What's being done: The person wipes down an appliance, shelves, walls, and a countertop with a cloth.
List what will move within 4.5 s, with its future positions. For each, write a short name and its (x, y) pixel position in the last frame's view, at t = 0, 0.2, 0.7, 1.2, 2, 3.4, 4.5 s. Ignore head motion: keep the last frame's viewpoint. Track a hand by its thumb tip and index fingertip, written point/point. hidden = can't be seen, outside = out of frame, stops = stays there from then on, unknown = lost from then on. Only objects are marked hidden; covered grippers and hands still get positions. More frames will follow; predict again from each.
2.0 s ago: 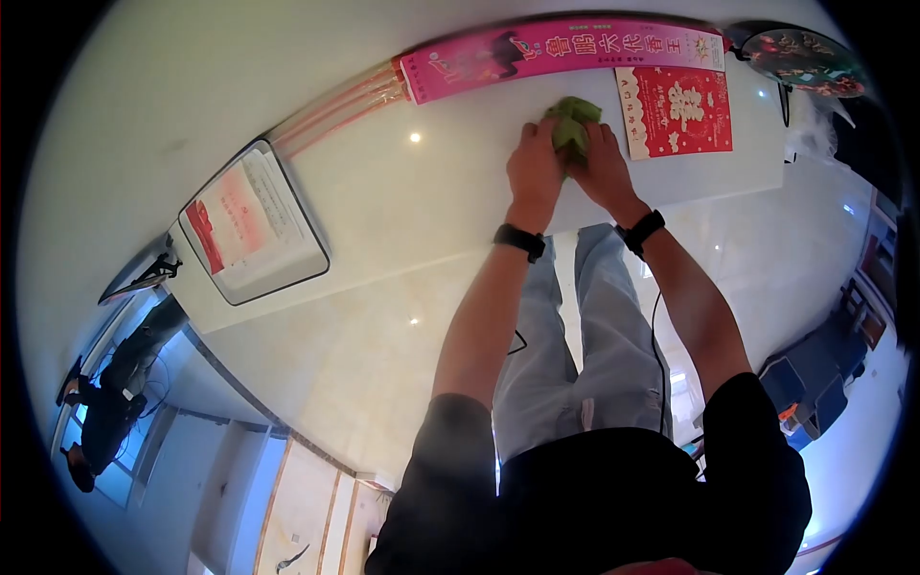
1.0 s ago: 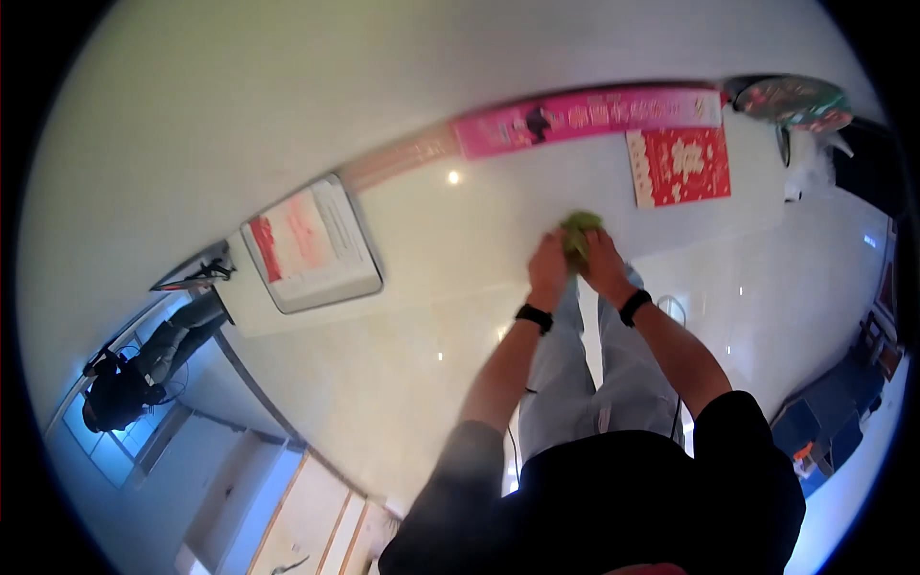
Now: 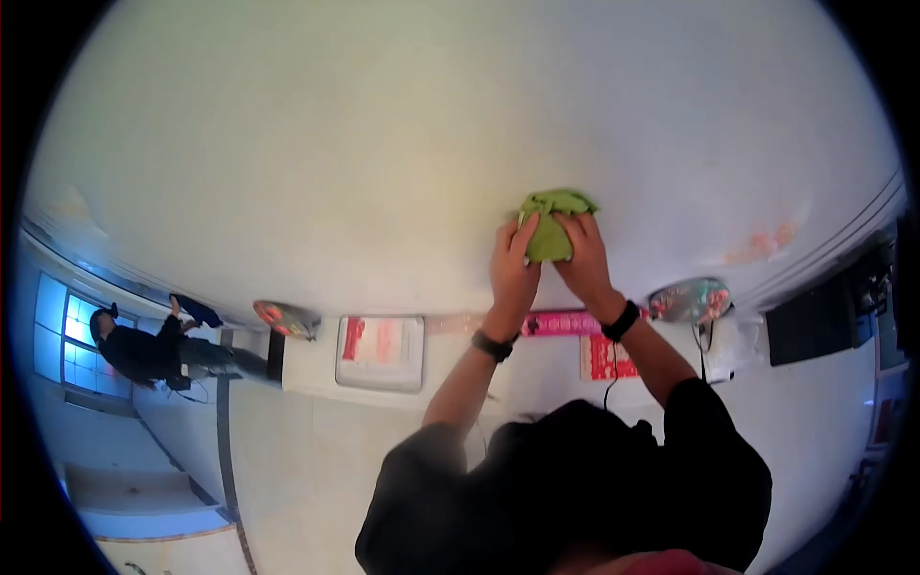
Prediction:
green cleaning cloth: (553, 223) (613, 187) (619, 215) (690, 197) (618, 157) (463, 357) (488, 365)
left hand: (532, 244)/(536, 209) (579, 212)/(598, 169) (591, 238)/(610, 200) (664, 218)/(693, 186) (588, 189)/(605, 143) (461, 368)/(457, 349) (477, 370)/(480, 359)
right hand: (554, 249)/(555, 213) (601, 213)/(618, 172) (606, 230)/(627, 200) (670, 217)/(695, 189) (617, 193)/(625, 149) (467, 371)/(470, 353) (480, 376)/(490, 364)

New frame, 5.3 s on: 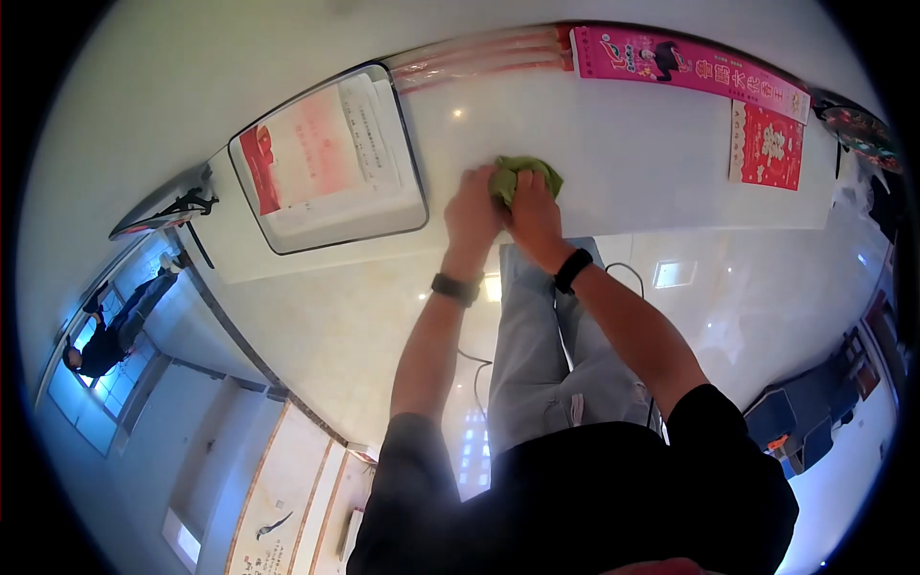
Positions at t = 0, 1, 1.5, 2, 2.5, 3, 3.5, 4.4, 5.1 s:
green cleaning cloth: (520, 180) (565, 206) (484, 141) (575, 230) (745, 287) hidden hidden hidden hidden
left hand: (500, 197)/(495, 170) (545, 220)/(539, 197) (466, 154)/(456, 129) (549, 234)/(549, 228) (731, 304)/(760, 257) unknown
right hand: (499, 205)/(520, 180) (546, 224)/(565, 199) (468, 163)/(482, 138) (554, 254)/(570, 224) (723, 302)/(752, 258) unknown

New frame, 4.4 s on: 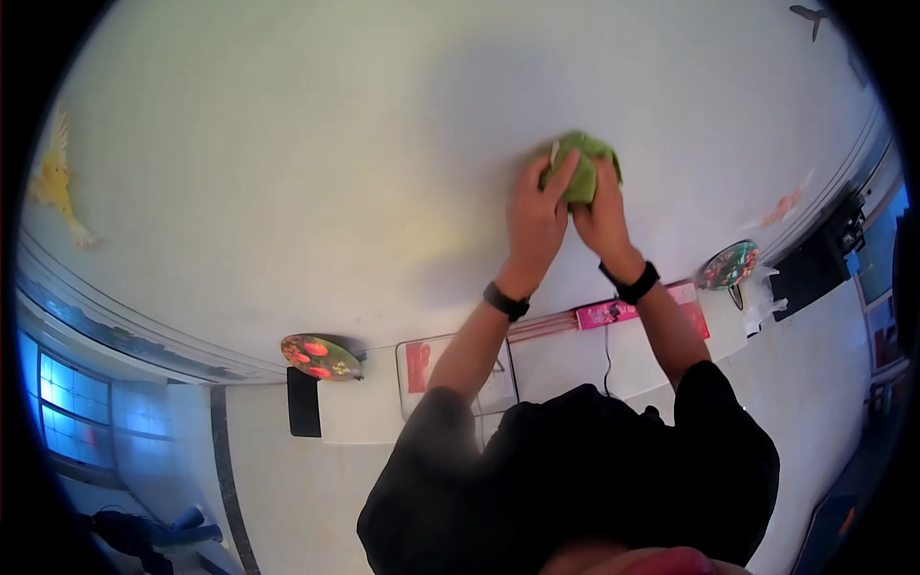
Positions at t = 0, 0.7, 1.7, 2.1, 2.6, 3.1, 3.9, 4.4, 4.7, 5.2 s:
green cleaning cloth: (579, 167) (578, 225) (604, 244) (594, 370) (550, 404) (481, 413) (511, 408) (466, 418) (412, 423) (341, 413)
left hand: (552, 197)/(574, 155) (561, 244)/(574, 212) (592, 257)/(599, 231) (589, 376)/(589, 356) (543, 413)/(542, 393) (471, 424)/(469, 405) (498, 422)/(499, 403) (453, 431)/(455, 410) (401, 434)/(401, 415) (332, 422)/(330, 408)
right hand: (579, 195)/(582, 152) (568, 240)/(576, 211) (593, 256)/(607, 236) (593, 376)/(598, 363) (549, 414)/(556, 402) (478, 425)/(482, 410) (507, 422)/(511, 405) (461, 430)/(467, 412) (407, 436)/(413, 420) (336, 423)/(341, 410)

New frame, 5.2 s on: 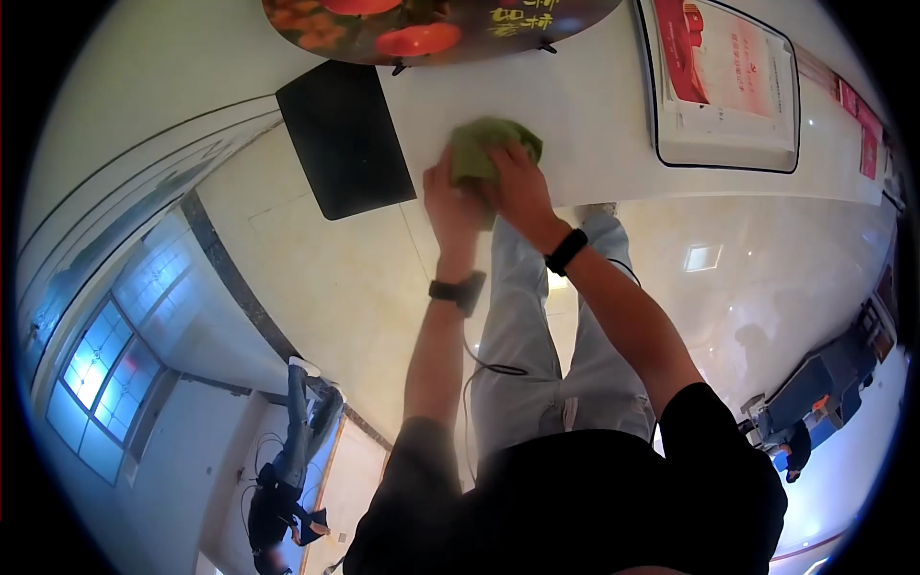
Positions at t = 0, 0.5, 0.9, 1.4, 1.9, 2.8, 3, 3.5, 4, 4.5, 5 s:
green cleaning cloth: (489, 151) (602, 125) (495, 173) (478, 111) (564, 139) (585, 254) (764, 160) hidden hidden hidden hidden
left hand: (466, 182)/(451, 144) (574, 147)/(571, 106) (475, 205)/(458, 160) (456, 138)/(446, 107) (539, 164)/(537, 129) (569, 259)/(574, 223) (677, 207)/(770, 54) unknown
right hand: (480, 182)/(486, 143) (586, 148)/(604, 123) (487, 197)/(495, 167) (466, 133)/(479, 105) (558, 166)/(572, 133) (584, 257)/(592, 231) (737, 220)/(782, 137) unknown

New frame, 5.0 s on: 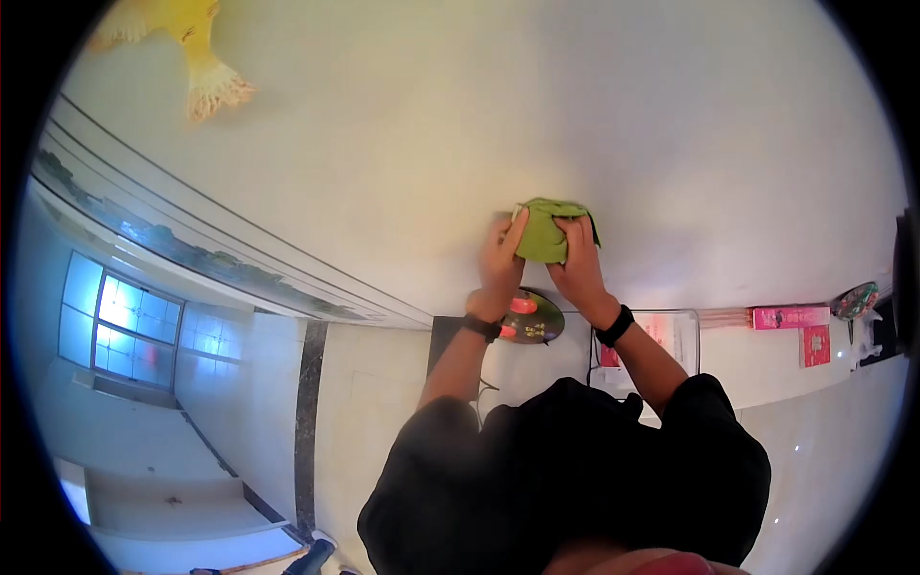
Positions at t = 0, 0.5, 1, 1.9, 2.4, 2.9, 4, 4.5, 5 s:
green cleaning cloth: (549, 230) (532, 161) (478, 243) (406, 247) (481, 339) (499, 393) (524, 396) (454, 376) (449, 377)
left hand: (521, 243)/(522, 212) (500, 176)/(497, 132) (457, 255)/(454, 229) (393, 255)/(386, 238) (471, 350)/(469, 328) (484, 402)/(487, 389) (509, 407)/(513, 393) (443, 385)/(444, 376) (441, 387)/(440, 378)
right hand: (552, 252)/(557, 220) (529, 185)/(543, 144) (482, 260)/(481, 237) (409, 254)/(409, 237) (481, 353)/(488, 335) (491, 403)/(501, 387) (516, 406)/(526, 393) (449, 390)/(453, 375) (446, 391)/(446, 374)

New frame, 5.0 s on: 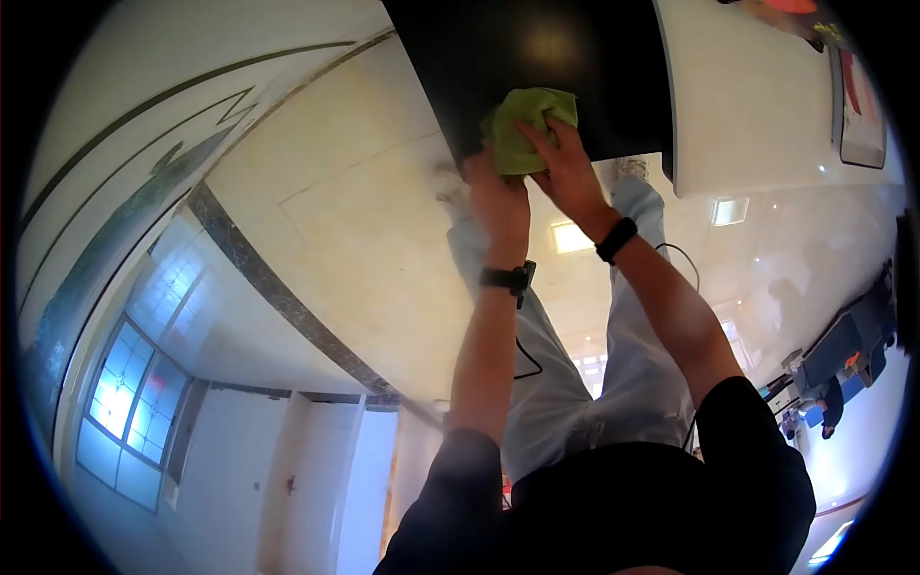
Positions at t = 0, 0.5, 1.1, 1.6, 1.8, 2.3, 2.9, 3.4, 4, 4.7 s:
green cleaning cloth: (528, 128) (592, 118) (558, 39) (544, 111) (528, 63) (599, 66) (503, 142) (633, 189) (722, 211) (777, 205)
left hand: (517, 164)/(498, 142) (564, 152)/(559, 119) (527, 73)/(520, 50) (505, 130)/(505, 110) (491, 74)/(491, 62) (565, 82)/(570, 55) (478, 167)/(477, 147) (611, 204)/(614, 183) (700, 221)/(728, 201) (765, 211)/(776, 193)
right hand: (533, 168)/(521, 124) (579, 153)/(597, 110) (552, 77)/(570, 31) (531, 144)/(547, 110) (514, 98)/(536, 63) (583, 92)/(615, 65) (497, 174)/(506, 138) (625, 212)/(648, 186) (697, 216)/(732, 199) (766, 214)/(785, 195)

